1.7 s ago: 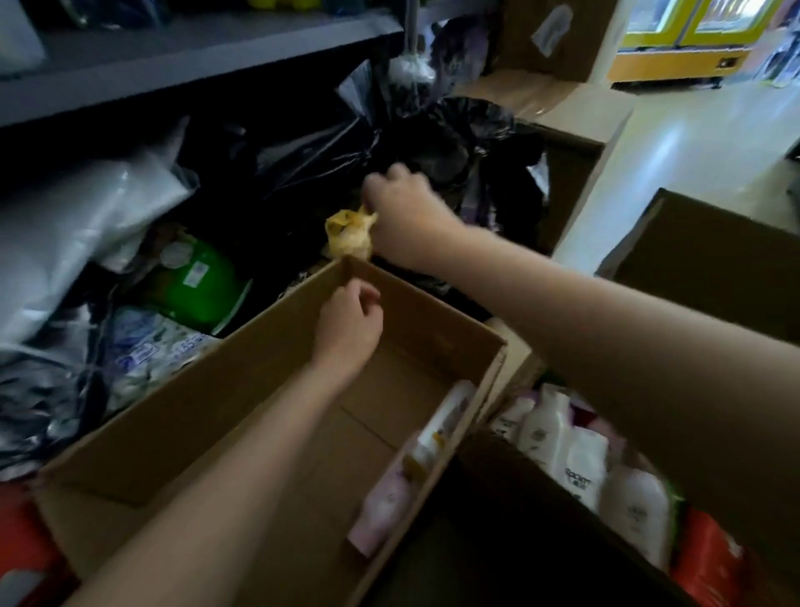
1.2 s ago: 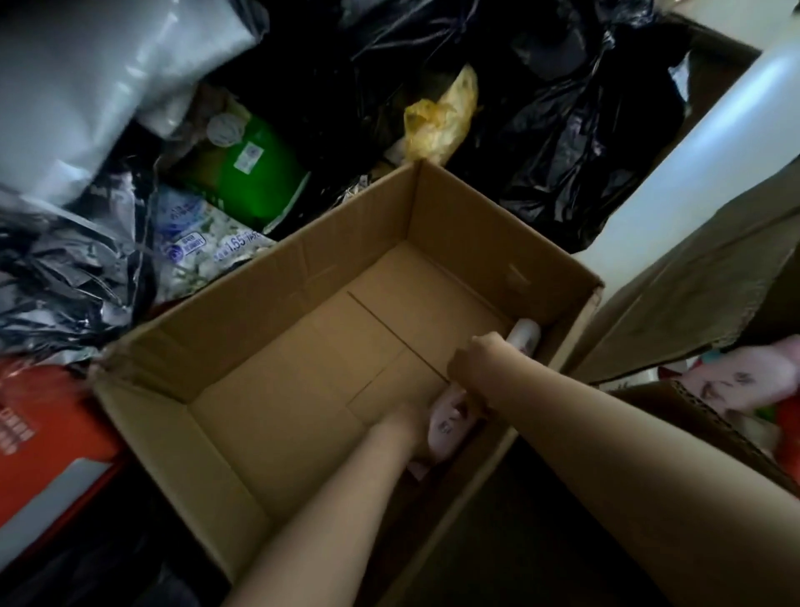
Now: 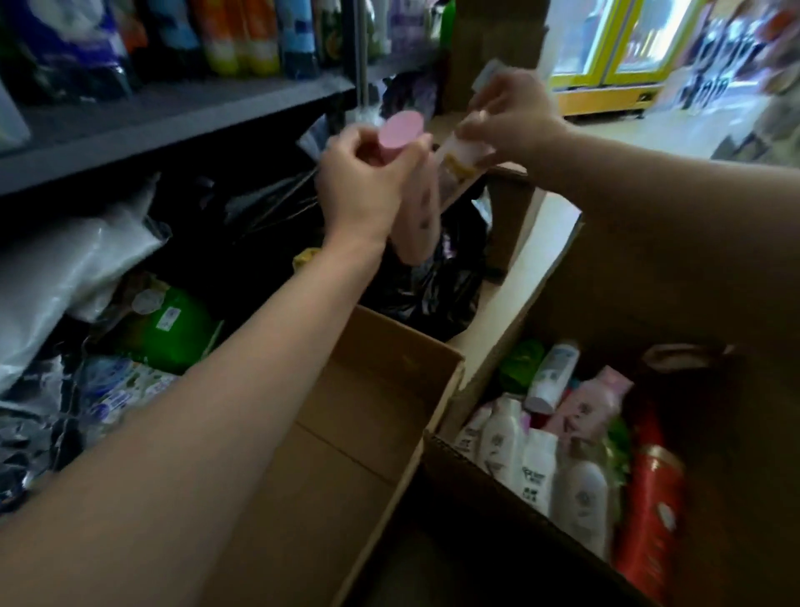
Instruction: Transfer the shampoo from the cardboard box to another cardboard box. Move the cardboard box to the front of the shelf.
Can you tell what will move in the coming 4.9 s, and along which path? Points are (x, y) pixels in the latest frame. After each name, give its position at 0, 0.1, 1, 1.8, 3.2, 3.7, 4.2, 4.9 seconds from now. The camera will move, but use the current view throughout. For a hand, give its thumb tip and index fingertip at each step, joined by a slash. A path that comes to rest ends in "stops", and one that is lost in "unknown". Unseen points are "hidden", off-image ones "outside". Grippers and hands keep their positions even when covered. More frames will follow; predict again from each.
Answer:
open cardboard box with red print: (600, 438) (600, 438) (600, 438) (557, 447) outside outside outside outside
pink shampoo bottle: (414, 194) (531, 179) outside stops
white shampoo bottle with yellow label: (460, 156) (542, 110) outside stops
left hand: (432, 132)/(402, 144) (530, 116)/(512, 121) (572, 267)/(579, 267) (542, 323)/(516, 327) outside outside outside outside
right hand: (452, 133)/(465, 119) (536, 68)/(553, 58) (583, 300)/(580, 307) (748, 394)/(752, 416) outside outside outside outside

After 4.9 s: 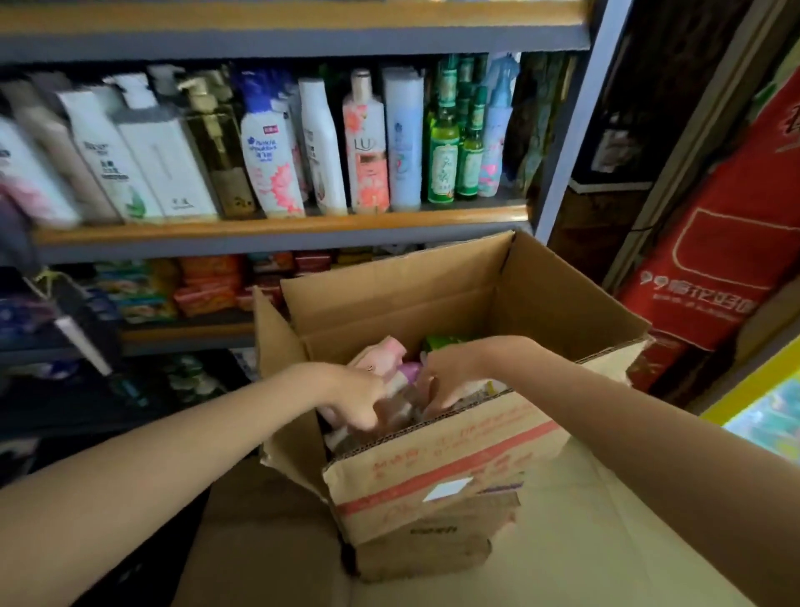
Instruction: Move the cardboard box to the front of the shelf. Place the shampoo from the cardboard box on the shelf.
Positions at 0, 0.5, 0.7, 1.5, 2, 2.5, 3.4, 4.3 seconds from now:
open cardboard box with red print: (444, 388) (423, 384) (419, 376) (405, 343) stops
pink shampoo bottle: (375, 363) (375, 363) (375, 363) (375, 363) (346, 375) (378, 263) outside outside
left hand: (376, 422)/(370, 426) (383, 434)/(382, 413) (370, 409)/(374, 385) (362, 300)/(364, 309) (345, 345)/(353, 345) (360, 269)/(367, 258) outside outside
right hand: (413, 416)/(416, 407) (403, 420)/(394, 397) (396, 405)/(388, 384) (403, 280)/(401, 285) (382, 351)/(366, 336) (358, 223)/(377, 213) outside outside

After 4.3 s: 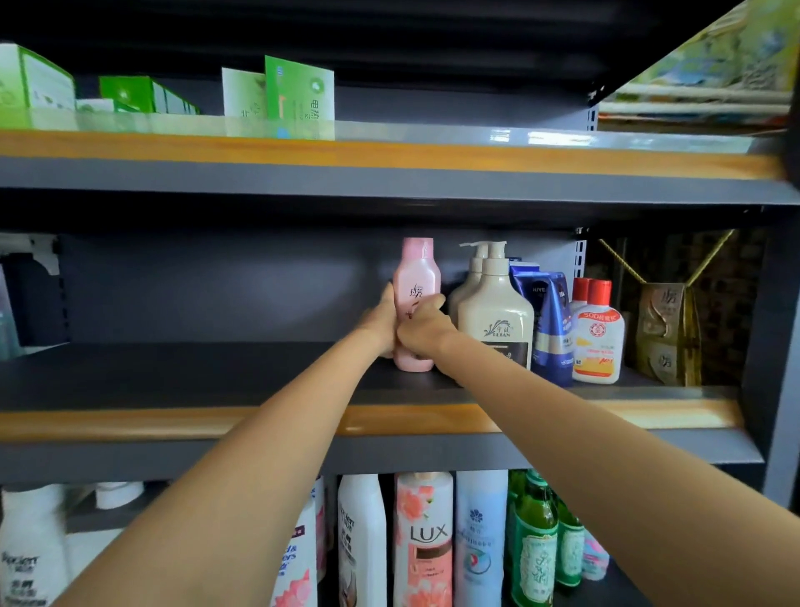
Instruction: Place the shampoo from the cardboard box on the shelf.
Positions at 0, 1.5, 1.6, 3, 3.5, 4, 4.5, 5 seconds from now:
pink shampoo bottle: (416, 304) hidden hidden (431, 269) hidden hidden hidden hidden
beige-brown shampoo bottle: hidden outside outside (404, 311) (417, 310) (420, 315) hidden hidden
left hand: (398, 279)/(417, 309) outside outside (399, 346)/(397, 327) unknown
right hand: (399, 324)/(435, 305) outside outside (408, 312)/(422, 312) (418, 333)/(428, 321) (438, 327)/(439, 285) outside outside

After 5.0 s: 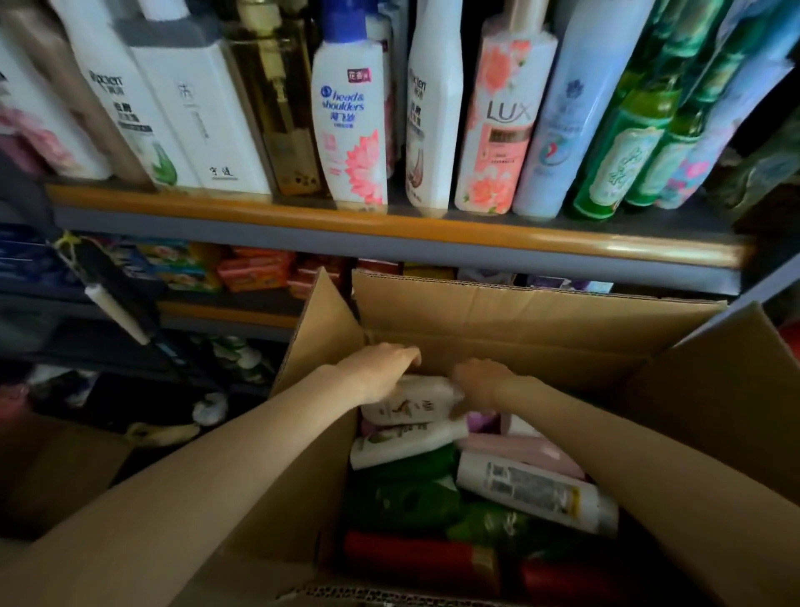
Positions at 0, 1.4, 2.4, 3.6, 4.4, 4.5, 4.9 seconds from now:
pink shampoo bottle: (522, 453) (522, 453) (522, 453) (519, 438) outside outside outside
pearl white shampoo bottle: (410, 400) outside hidden hidden hidden hidden hidden
left hand: (400, 377)/(421, 357) outside (534, 203)/(541, 189) (510, 444)/(515, 395) outside outside outside
right hand: (447, 413)/(454, 395) outside (572, 180)/(560, 189) (516, 413)/(532, 408) outside outside outside

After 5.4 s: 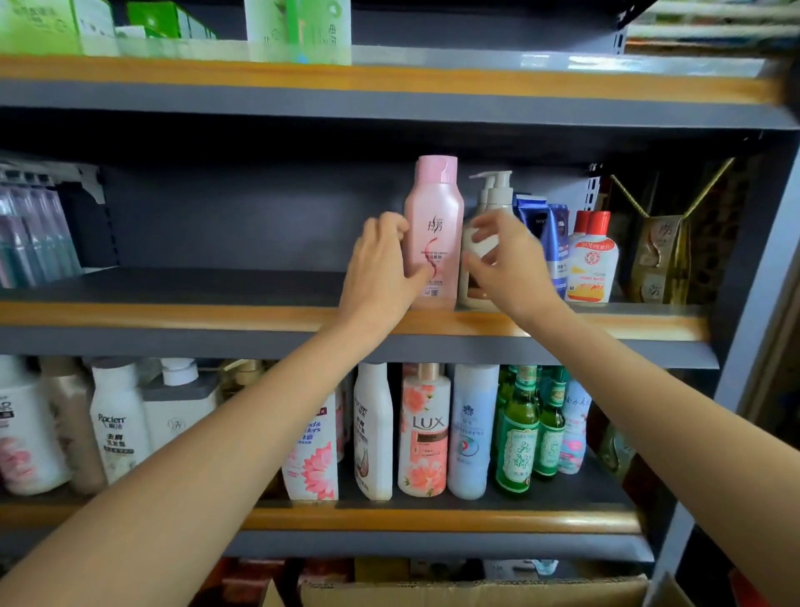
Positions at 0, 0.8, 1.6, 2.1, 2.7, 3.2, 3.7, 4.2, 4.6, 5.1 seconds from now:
white and blue Pantene bottle: hidden outside (473, 513) (345, 241) (346, 219) (363, 228) (360, 228) (366, 228) stops
left hand: (427, 265)/(405, 235) outside (442, 486)/(512, 601) (364, 254)/(369, 256) (349, 235)/(358, 234) (360, 263)/(364, 234) (356, 253)/(365, 231) (355, 255)/(360, 231) (358, 262)/(368, 234) (345, 260)/(344, 236)
right hand: (462, 246)/(469, 222) outside (438, 558)/(428, 456) (382, 329)/(390, 275) (345, 272)/(348, 251) (351, 270)/(354, 266) (351, 253)/(351, 221) (351, 265)/(347, 242) (346, 267)/(348, 251) (349, 260)/(352, 239)

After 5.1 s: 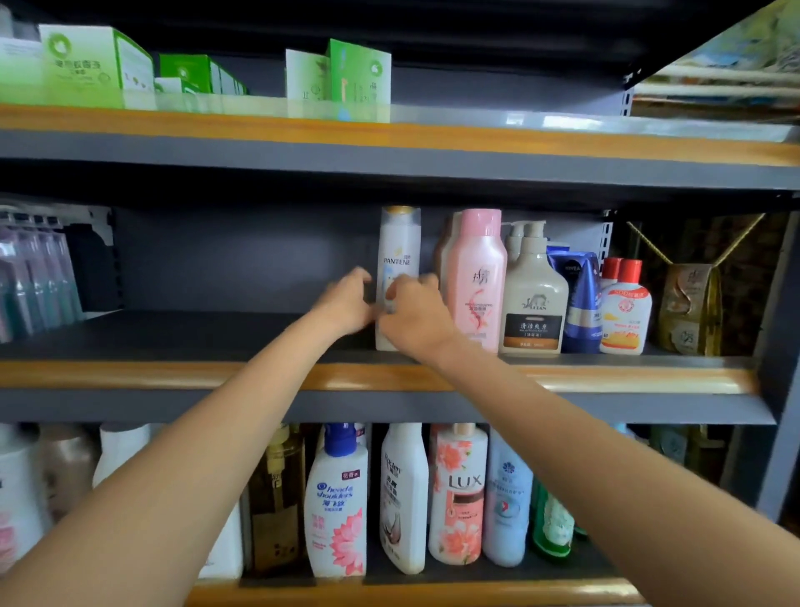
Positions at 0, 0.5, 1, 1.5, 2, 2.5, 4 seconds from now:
white Rocien shampoo bottle: outside outside outside outside (333, 253) (327, 282) hidden
left hand: (379, 309)/(375, 284) outside outside outside (352, 299)/(331, 249) (337, 319)/(314, 262) outside
right hand: (390, 313)/(388, 289) outside outside outside/(472, 565) (350, 268)/(344, 238) (337, 321)/(343, 309) outside

